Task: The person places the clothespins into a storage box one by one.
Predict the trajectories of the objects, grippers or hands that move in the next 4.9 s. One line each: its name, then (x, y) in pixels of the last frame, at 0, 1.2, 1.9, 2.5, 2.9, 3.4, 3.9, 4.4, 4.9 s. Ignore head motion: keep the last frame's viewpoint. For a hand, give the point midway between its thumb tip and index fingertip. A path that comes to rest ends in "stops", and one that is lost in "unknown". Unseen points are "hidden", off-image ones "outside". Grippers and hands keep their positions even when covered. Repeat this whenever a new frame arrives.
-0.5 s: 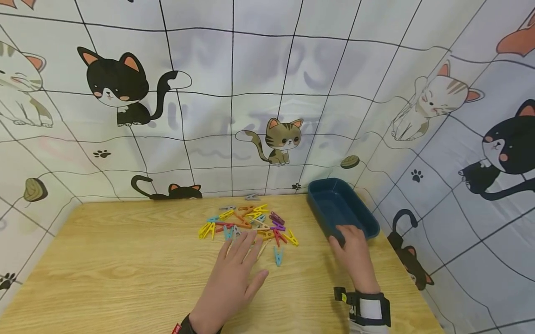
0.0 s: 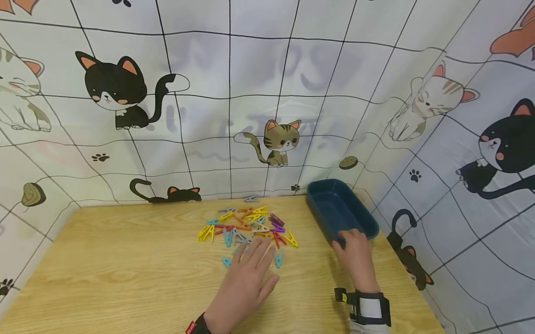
dark blue storage box: (342, 212) (333, 220) (328, 221) (327, 221) (320, 220) (308, 219) (297, 220) (289, 222) (289, 221)
left hand: (280, 263) (277, 264) (276, 263) (276, 264) (269, 258) (259, 250) (245, 243) (233, 240) (233, 241)
right hand: (340, 239) (321, 247) (354, 236) (364, 242) (355, 241) (342, 241) (330, 242) (322, 243) (326, 240)

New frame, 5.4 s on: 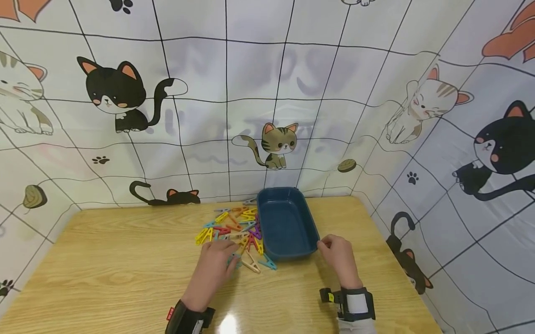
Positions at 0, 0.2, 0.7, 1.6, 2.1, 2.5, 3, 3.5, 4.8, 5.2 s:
beige clothespin: (251, 263) (251, 263) (251, 263) (253, 271) (255, 272) (260, 257) (262, 252) (270, 247) (280, 247) (280, 246)
left hand: (243, 253) (246, 260) (248, 269) (247, 268) (248, 269) (251, 260) (255, 256) (263, 254) (276, 243) (267, 243)

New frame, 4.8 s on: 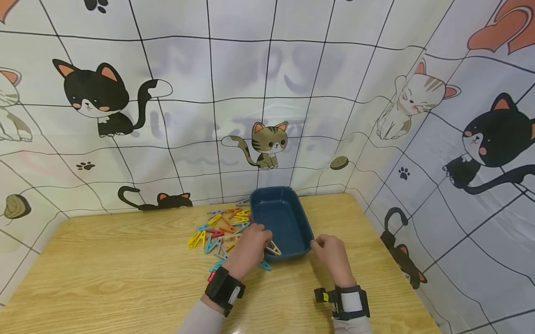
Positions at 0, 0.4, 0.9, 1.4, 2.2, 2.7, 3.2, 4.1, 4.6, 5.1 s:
light blue clothespin: (265, 265) (265, 265) (265, 265) (265, 265) (264, 264) (264, 265) (264, 266) (268, 252) (270, 242) (274, 239)
left hand: (269, 244) (260, 244) (254, 250) (256, 257) (256, 265) (255, 266) (252, 267) (261, 259) (264, 249) (269, 244)

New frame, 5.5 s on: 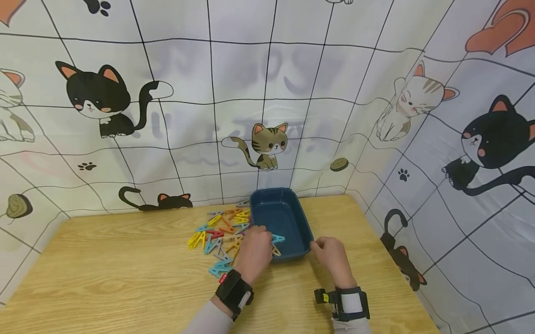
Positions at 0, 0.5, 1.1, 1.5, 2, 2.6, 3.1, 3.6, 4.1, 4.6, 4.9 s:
left hand: (271, 243) (272, 241) (268, 239) (249, 239) (230, 246) (232, 255) (235, 259) (234, 264) (231, 261) (232, 257) (233, 255)

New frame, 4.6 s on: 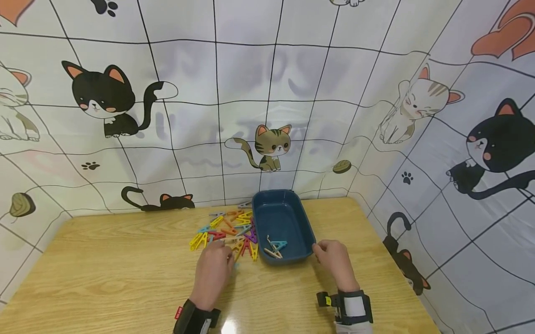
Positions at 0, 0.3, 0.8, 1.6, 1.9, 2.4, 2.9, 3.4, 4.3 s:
light blue clothespin: hidden (235, 265) (244, 257) (269, 249) (276, 252) stops
left hand: (234, 258) (235, 257) (246, 249) (271, 242) (279, 245) (279, 248) (279, 248) (269, 246) (231, 256)

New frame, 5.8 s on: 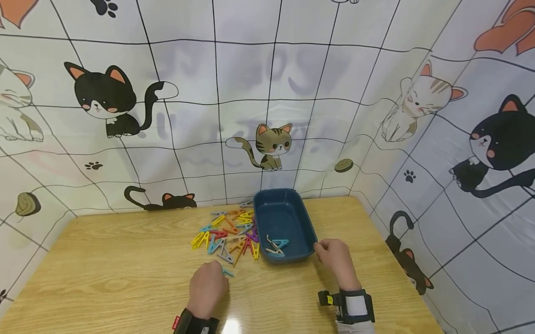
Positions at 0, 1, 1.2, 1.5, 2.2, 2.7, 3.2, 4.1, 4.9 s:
light blue clothespin: (227, 273) (226, 265) (228, 262) (234, 255) (258, 239) (271, 238) (276, 236) (266, 246) (266, 246)
left hand: (222, 282) (220, 279) (221, 275) (227, 271) (252, 252) (264, 247) (272, 241) (260, 242) (232, 242)

